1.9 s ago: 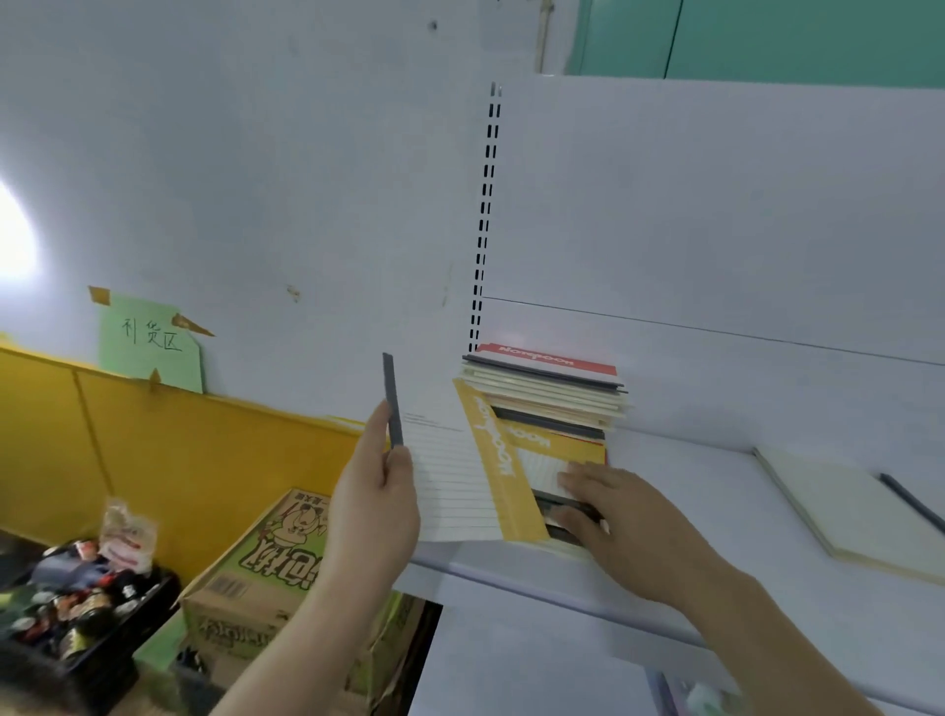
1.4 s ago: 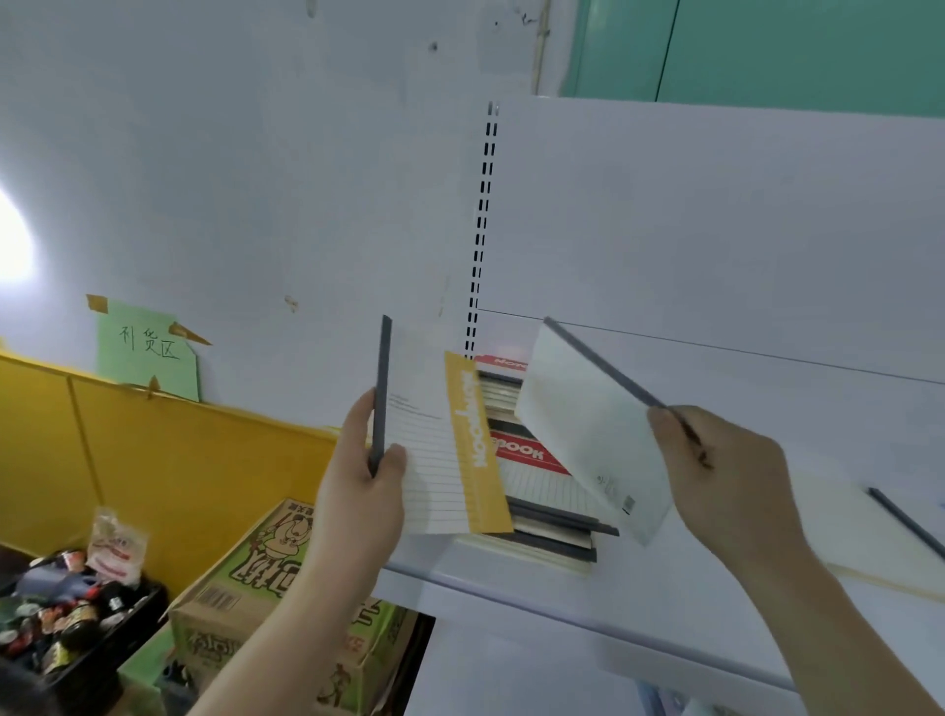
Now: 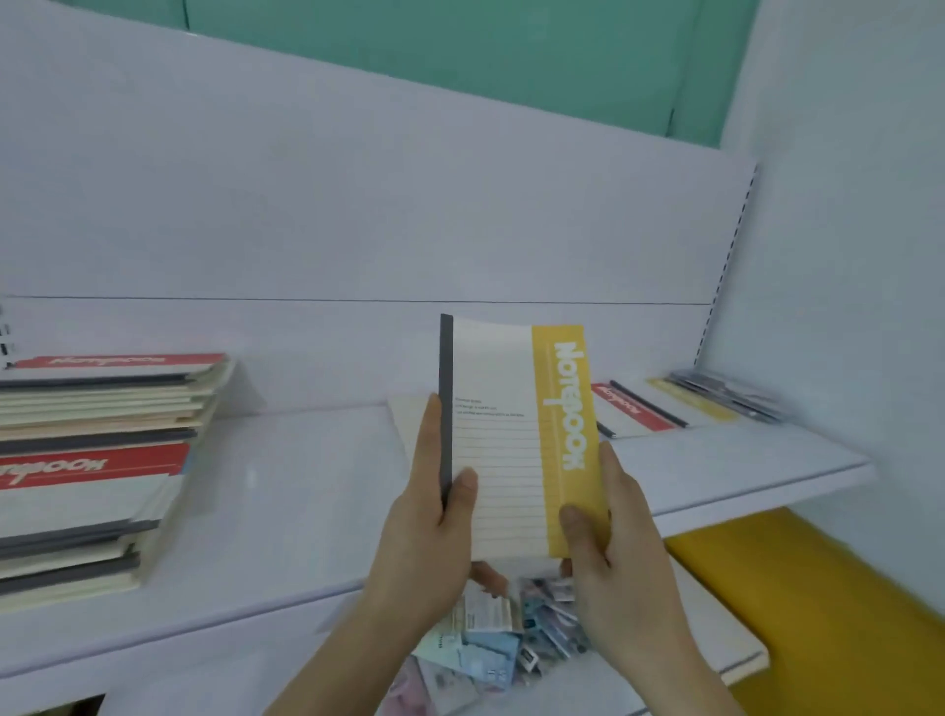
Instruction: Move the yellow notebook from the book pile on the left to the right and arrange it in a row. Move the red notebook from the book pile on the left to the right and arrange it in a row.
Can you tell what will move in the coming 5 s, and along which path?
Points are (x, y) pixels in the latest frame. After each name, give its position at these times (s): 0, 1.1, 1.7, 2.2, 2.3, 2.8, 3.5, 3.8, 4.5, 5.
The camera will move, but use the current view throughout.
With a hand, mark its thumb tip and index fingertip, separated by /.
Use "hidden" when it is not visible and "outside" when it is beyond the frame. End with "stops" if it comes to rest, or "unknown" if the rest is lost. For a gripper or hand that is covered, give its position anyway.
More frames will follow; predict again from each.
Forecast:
yellow-striped notebook: (520, 440) (739, 394) (710, 397) (704, 395) (702, 397) (706, 394) (715, 400) stops
left hand: (472, 471)/(437, 384) (747, 432)/(717, 388) (716, 422)/(679, 417) (703, 421)/(684, 421) (702, 421)/(682, 420) (704, 417)/(684, 417) (693, 422)/(641, 413) (655, 494)/(574, 464) (198, 623)/(84, 573) (32, 543)/outside
right hand: (562, 500)/(601, 431) (773, 439)/(771, 401) (753, 416)/(717, 400) (744, 417)/(719, 411) (736, 420)/(717, 410) (742, 414)/(721, 408) (738, 421)/(685, 398) (696, 497)/(633, 443) (284, 595)/(236, 513) (100, 533)/(115, 497)

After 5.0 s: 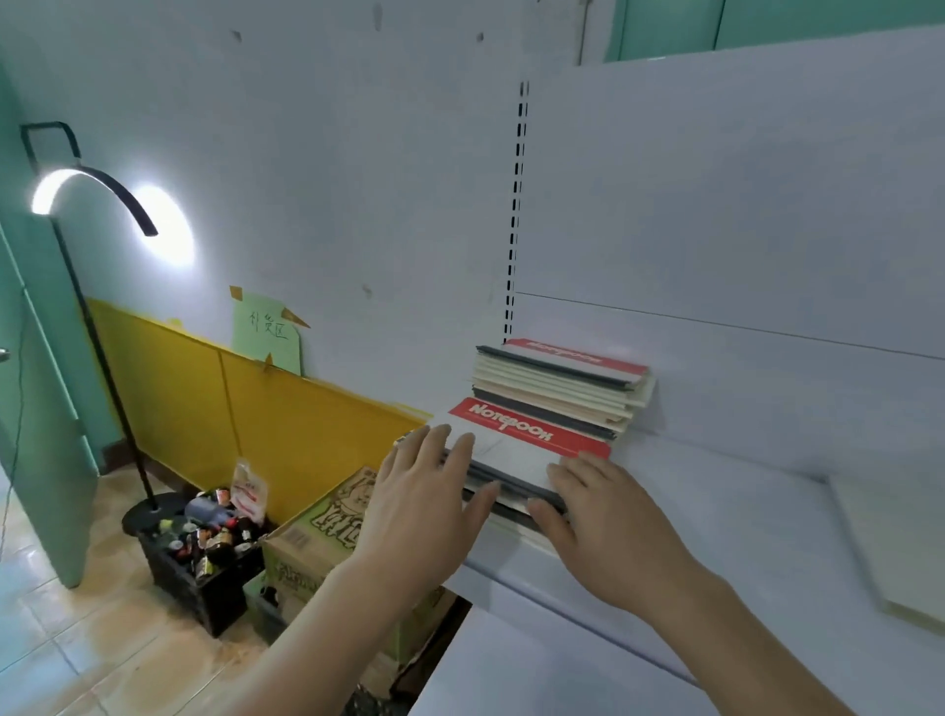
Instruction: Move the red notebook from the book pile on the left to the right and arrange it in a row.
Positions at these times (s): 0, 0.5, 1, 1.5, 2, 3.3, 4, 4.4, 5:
red-striped notebook: (509, 447) (516, 396) (504, 417) (471, 397) (528, 303) hidden hidden hidden hidden
red-striped notebook: hidden (480, 442) (480, 442) (512, 390) (475, 389) outside outside outside outside
left hand: (499, 479)/(470, 425) (470, 429)/(450, 368) (422, 407)/(429, 355) (392, 387)/(375, 319) (453, 410)/(441, 345) unknown
right hand: (534, 494)/(541, 466) (527, 456)/(540, 467) (534, 488)/(564, 450) (576, 411)/(574, 441) (415, 495)/(443, 427) unknown

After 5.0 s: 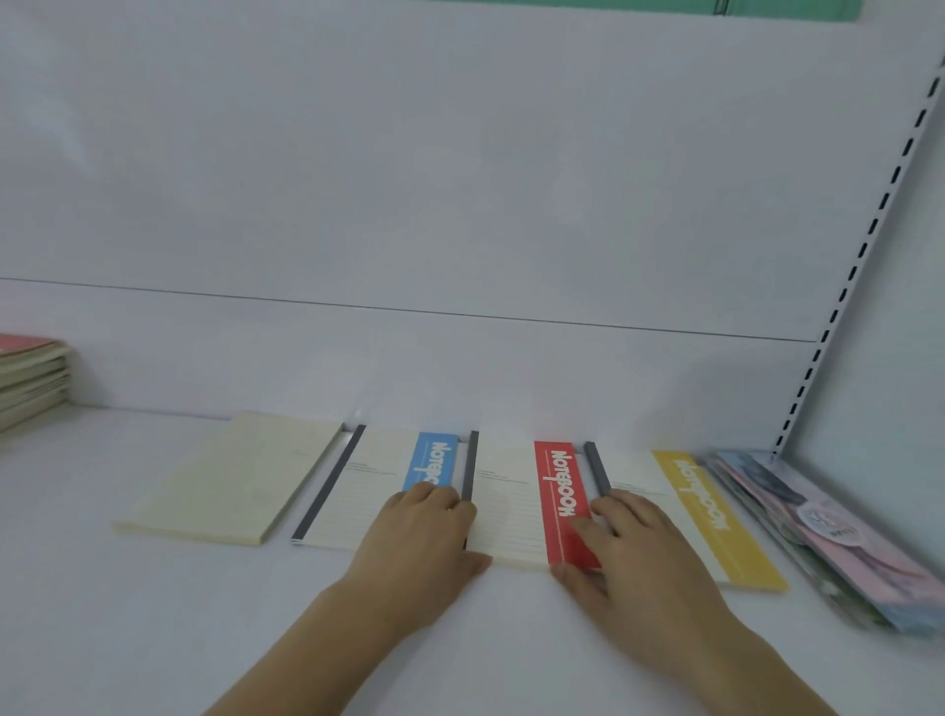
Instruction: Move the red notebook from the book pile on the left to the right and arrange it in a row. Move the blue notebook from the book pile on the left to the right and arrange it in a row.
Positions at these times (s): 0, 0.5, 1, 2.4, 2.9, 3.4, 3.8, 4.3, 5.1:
blue-striped notebook: hidden hidden hidden outside outside outside outside outside (244, 653)
left hand: (494, 540)/(475, 512) (335, 547)/(323, 514) outside outside outside outside outside outside (80, 702)/(109, 509)
right hand: (558, 561)/(579, 541) (416, 598)/(446, 543) outside outside outside outside outside outside outside

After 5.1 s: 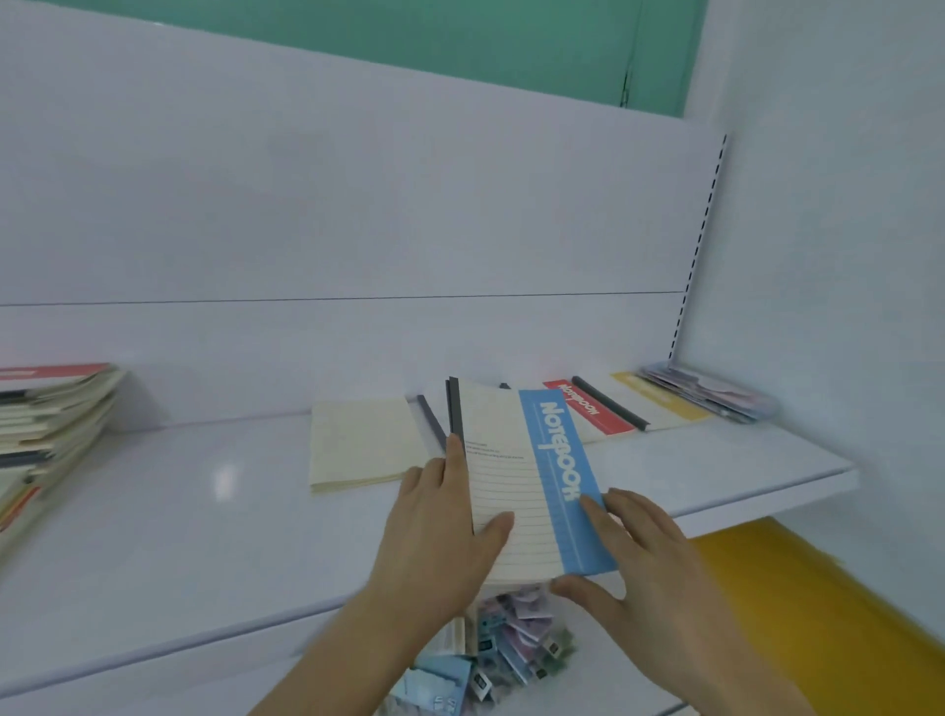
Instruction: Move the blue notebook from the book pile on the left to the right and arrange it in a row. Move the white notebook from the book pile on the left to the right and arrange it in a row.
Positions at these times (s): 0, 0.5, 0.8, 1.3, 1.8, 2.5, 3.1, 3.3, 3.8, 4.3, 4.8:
blue-striped notebook: (529, 481) (498, 424) (484, 427) (478, 428) (477, 427) (483, 418) stops
left hand: (510, 493)/(450, 412) (511, 463)/(458, 401) (503, 457)/(450, 443) (482, 454)/(445, 449) (479, 445)/(446, 445) (456, 451)/(430, 435) outside outside outside outside outside
right hand: (556, 588)/(589, 520) (526, 453)/(534, 413) (521, 443)/(514, 415) (518, 440)/(511, 416) (515, 438)/(512, 417) (499, 440)/(480, 403) (49, 666)/(92, 542) outside outside outside outside

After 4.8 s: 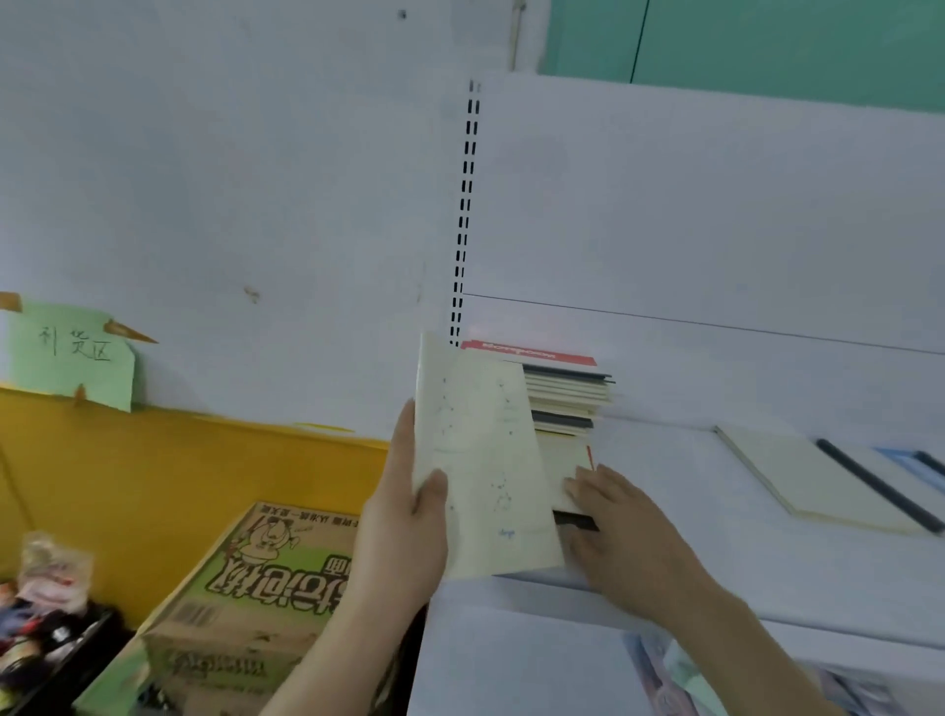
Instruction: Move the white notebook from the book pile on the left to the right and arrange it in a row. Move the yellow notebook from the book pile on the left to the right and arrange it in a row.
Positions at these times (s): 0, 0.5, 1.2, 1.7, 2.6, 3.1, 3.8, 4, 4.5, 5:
plain white notebook: (564, 465) (590, 424) (715, 491) (877, 487) (805, 474) stops
yellow-striped notebook: hidden (504, 464) (504, 464) (504, 464) (504, 464) (504, 464) (504, 464) (504, 464) (504, 464) (508, 417)
left hand: (437, 467)/(420, 392) (425, 470)/(395, 389) (683, 498)/(650, 412) (844, 473)/(814, 420) (833, 517)/(771, 470) (824, 509)/(778, 454) (789, 479)/(761, 455) (696, 476)/(677, 458) (527, 508)/(493, 501) (582, 443)/(534, 421)
right hand: (570, 519)/(566, 465) (651, 459)/(637, 464) (796, 564)/(808, 502) outside (874, 513)/(862, 480) (874, 512)/(858, 478) (858, 510)/(815, 466) (799, 518)/(744, 466) (578, 506)/(562, 467) (596, 498)/(584, 492)

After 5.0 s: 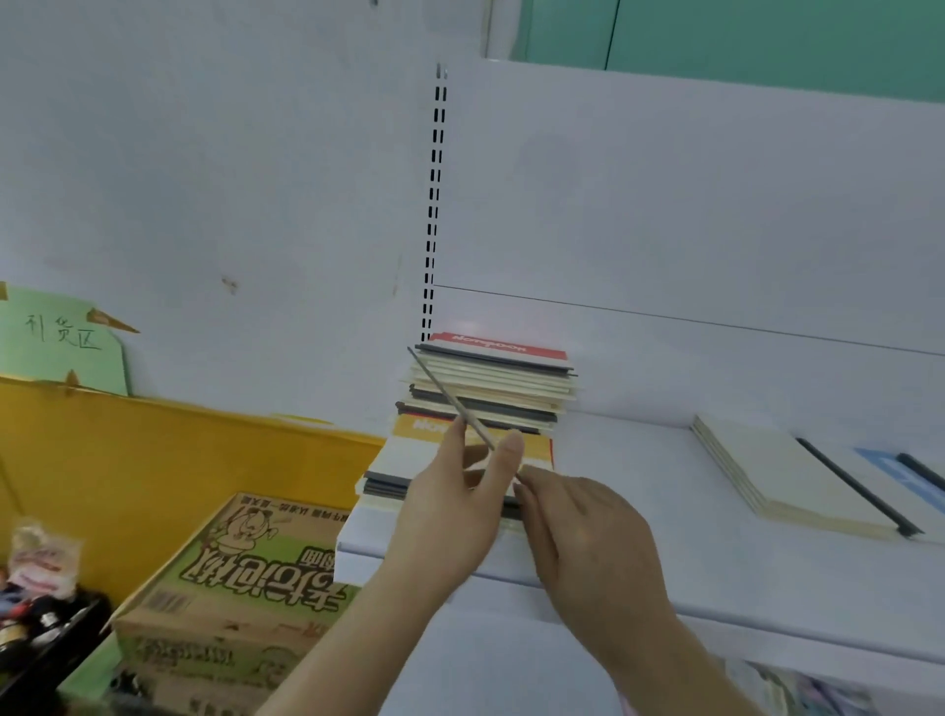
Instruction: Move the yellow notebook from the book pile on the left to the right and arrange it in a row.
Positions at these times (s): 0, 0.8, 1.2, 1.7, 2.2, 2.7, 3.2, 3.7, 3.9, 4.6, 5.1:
yellow-striped notebook: (461, 409) (406, 433) (439, 373) (576, 331) hidden hidden hidden hidden hidden hidden hidden
yellow-striped notebook: (421, 450) (510, 437) (507, 421) (628, 457) outside outside outside outside outside outside outside
left hand: (514, 434)/(479, 413) (338, 433)/(326, 378) (441, 438)/(437, 386) (557, 453)/(562, 406) outside outside outside outside outside outside outside
right hand: (528, 491)/(523, 485) (538, 447)/(551, 480) (488, 496)/(492, 463) (619, 568)/(681, 473) outside outside outside outside outside outside outside

